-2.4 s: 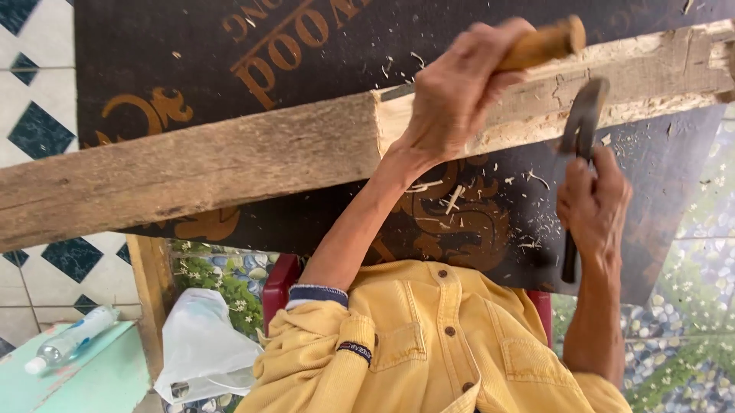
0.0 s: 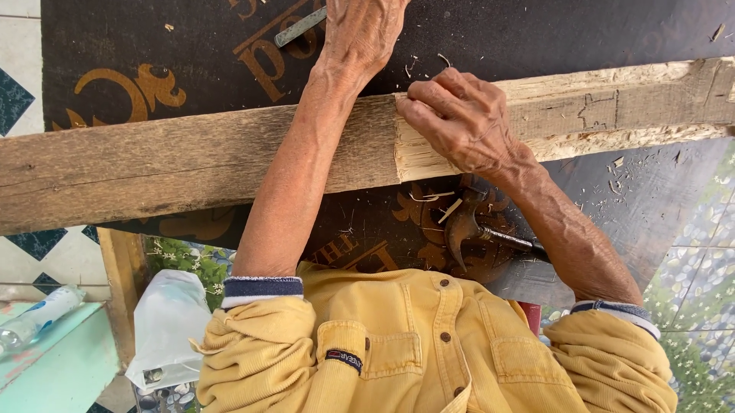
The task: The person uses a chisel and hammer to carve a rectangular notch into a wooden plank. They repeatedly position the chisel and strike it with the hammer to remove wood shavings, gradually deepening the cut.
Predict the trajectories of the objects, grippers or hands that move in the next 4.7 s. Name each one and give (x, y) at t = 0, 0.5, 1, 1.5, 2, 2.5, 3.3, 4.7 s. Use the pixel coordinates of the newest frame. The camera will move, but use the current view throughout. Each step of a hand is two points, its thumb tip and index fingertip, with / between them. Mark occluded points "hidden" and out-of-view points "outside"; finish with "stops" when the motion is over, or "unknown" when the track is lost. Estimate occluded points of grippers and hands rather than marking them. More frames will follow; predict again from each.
chisel with wooden handle: (342, 6) (329, 12) (352, 39) (389, 81) (428, 76) (411, 63) (387, 42) (433, 32)
claw hammer with black grip: (511, 241) (511, 241) (511, 241) (511, 241) (511, 241) (511, 241) (514, 240) (560, 85)
left hand: outside outside outside (354, 49)/(381, 45) (418, 41)/(437, 35) (362, 22)/(390, 3) (381, 21)/outside (465, 32)/(474, 24)
right hand: (409, 92)/(404, 100) (418, 89)/(415, 89) (527, 219)/(527, 211) (529, 225)/(527, 223) (529, 223)/(527, 221) (528, 222)/(527, 221) (505, 246)/(522, 229) (585, 170)/(590, 125)

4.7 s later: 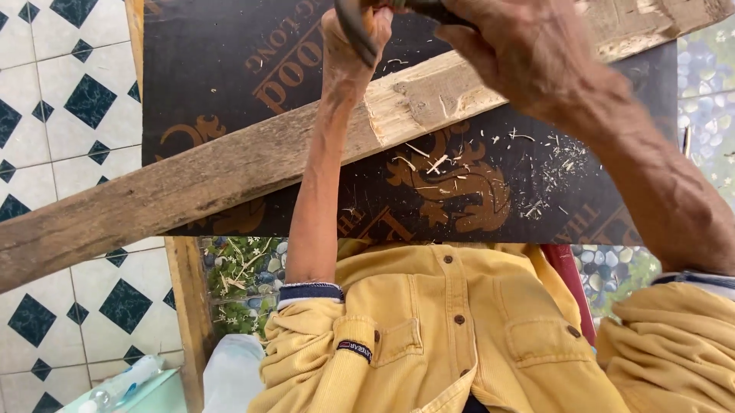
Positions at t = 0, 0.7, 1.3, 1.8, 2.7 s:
chisel with wooden handle: (365, 21) (304, 55) (371, 34) (372, 36) (305, 47)
claw hammer with black grip: (442, 9) (530, 127) (591, 30) (453, 19) (523, 159)
left hand: (385, 14)/(389, 7) (327, 32)/outside (404, 13)/(413, 12) (397, 18)/(411, 13) (323, 29)/(319, 42)
right hand: (448, 25)/(446, 5) (519, 134)/(516, 125) (596, 34)/(578, 60) (469, 37)/(470, 44) (506, 161)/(503, 151)

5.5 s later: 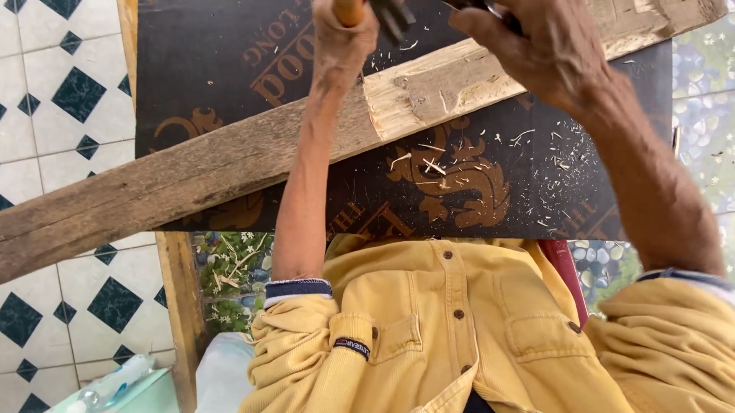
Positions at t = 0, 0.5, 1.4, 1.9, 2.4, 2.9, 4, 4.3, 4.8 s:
chisel with wooden handle: (350, 18) (287, 61) (325, 34) (344, 49) (339, 63) (357, 69) (373, 57) (376, 65) (375, 49)
claw hammer with black grip: (477, 6) (528, 148) (528, 161) (529, 161) (529, 161) (527, 160) (655, 51) (536, 32) hidden
left hand: (375, 10)/(374, 13) (287, 26)/(285, 15) (362, 20)/(341, 39) (375, 40)/(370, 32) (371, 49)/(369, 33) (391, 49)/(395, 39) (417, 43)/(420, 37) (412, 47)/(416, 40) (408, 36)/(418, 34)
right hand: (466, 23)/(474, 21) (515, 149)/(515, 142) (509, 159)/(514, 149) (508, 159)/(514, 149) (507, 159)/(514, 150) (507, 159)/(515, 150) (671, 0)/(641, 48) (529, 28)/(528, 38) unknown

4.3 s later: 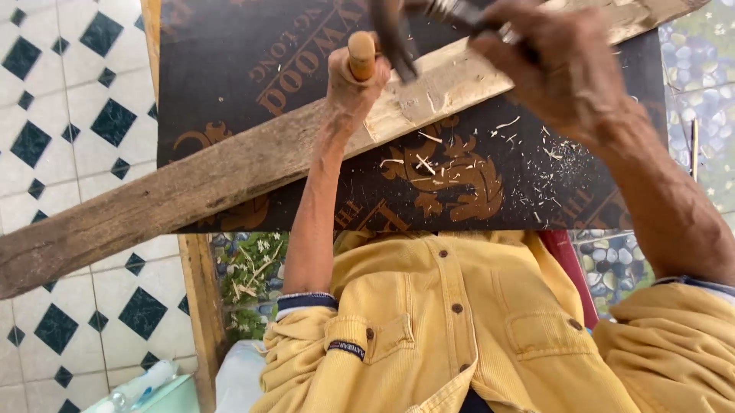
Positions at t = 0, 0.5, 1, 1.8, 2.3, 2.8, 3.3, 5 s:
chisel with wooden handle: (362, 71) (360, 56) (363, 59) (366, 52) (298, 95) (317, 85) (374, 59) (304, 92)
claw hammer with black grip: (494, 29) hidden hidden (586, 34) (495, 86) (529, 140) (540, 36) (529, 148)
left hand: (394, 52)/(397, 46) (389, 43)/(398, 40) (389, 49)/(381, 45) (396, 33)/(402, 32) (318, 74)/(321, 63) (345, 67)/(345, 54) (394, 46)/(401, 47) (330, 75)/(331, 59)

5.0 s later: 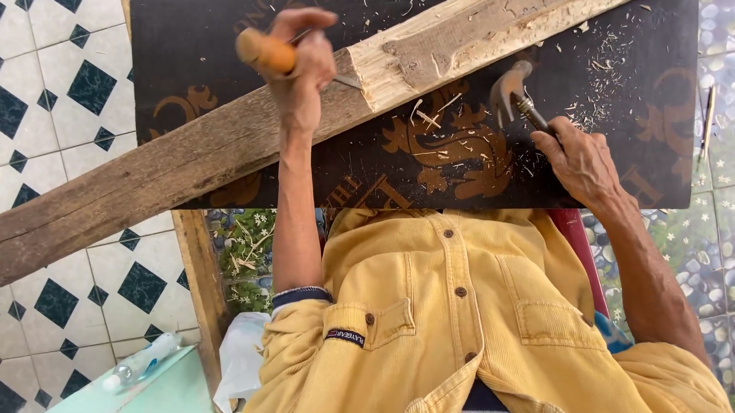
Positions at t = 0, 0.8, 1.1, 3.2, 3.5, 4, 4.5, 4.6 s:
chisel with wooden handle: (296, 64) (361, 39) (365, 38) (370, 37) (322, 51) (281, 88) (292, 60) (282, 65)
claw hammer with black grip: (543, 126) outside (415, 15) (420, 22) (484, 81) (552, 143) stops
left hand: (326, 44)/(326, 24) (394, 13)/(402, 14) (393, 17)/(403, 9) (394, 20)/(388, 34) (352, 31)/(357, 24) (276, 62)/(277, 53) (312, 38)/(308, 28) (302, 47)/(302, 41)
right hand: (537, 136)/(549, 146) (481, 4)/(503, 6) (449, 39)/(460, 26) (513, 15)/(486, 30) (485, 91)/(503, 93) (531, 144)/(549, 140) (472, 106)/(474, 98) (408, 92)/(408, 83)

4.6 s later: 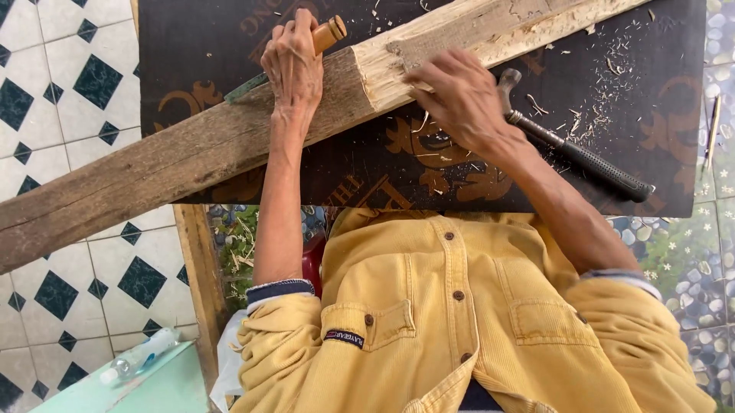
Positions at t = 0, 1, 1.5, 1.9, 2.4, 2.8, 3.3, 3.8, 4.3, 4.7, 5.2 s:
chisel with wooden handle: (287, 60) (289, 68) (287, 65) (291, 67) (287, 69) (288, 68) (287, 65) (403, 68) (476, 50) (477, 39) (470, 31)
claw hammer with black grip: (560, 142) (560, 142) (560, 142) (560, 142) (560, 142) (560, 142) (559, 144) (559, 144) (552, 143) (547, 142) (542, 139)
left hand: (307, 42)/(308, 35) (321, 57)/(311, 34) (329, 55)/(311, 35) (300, 67)/(316, 39) (321, 45)/(295, 21) (325, 46)/(299, 22) (308, 38)/(311, 37) (459, 38)/(442, 41) (517, 34)/(515, 1) (545, 23)/outside (538, 6)/outside

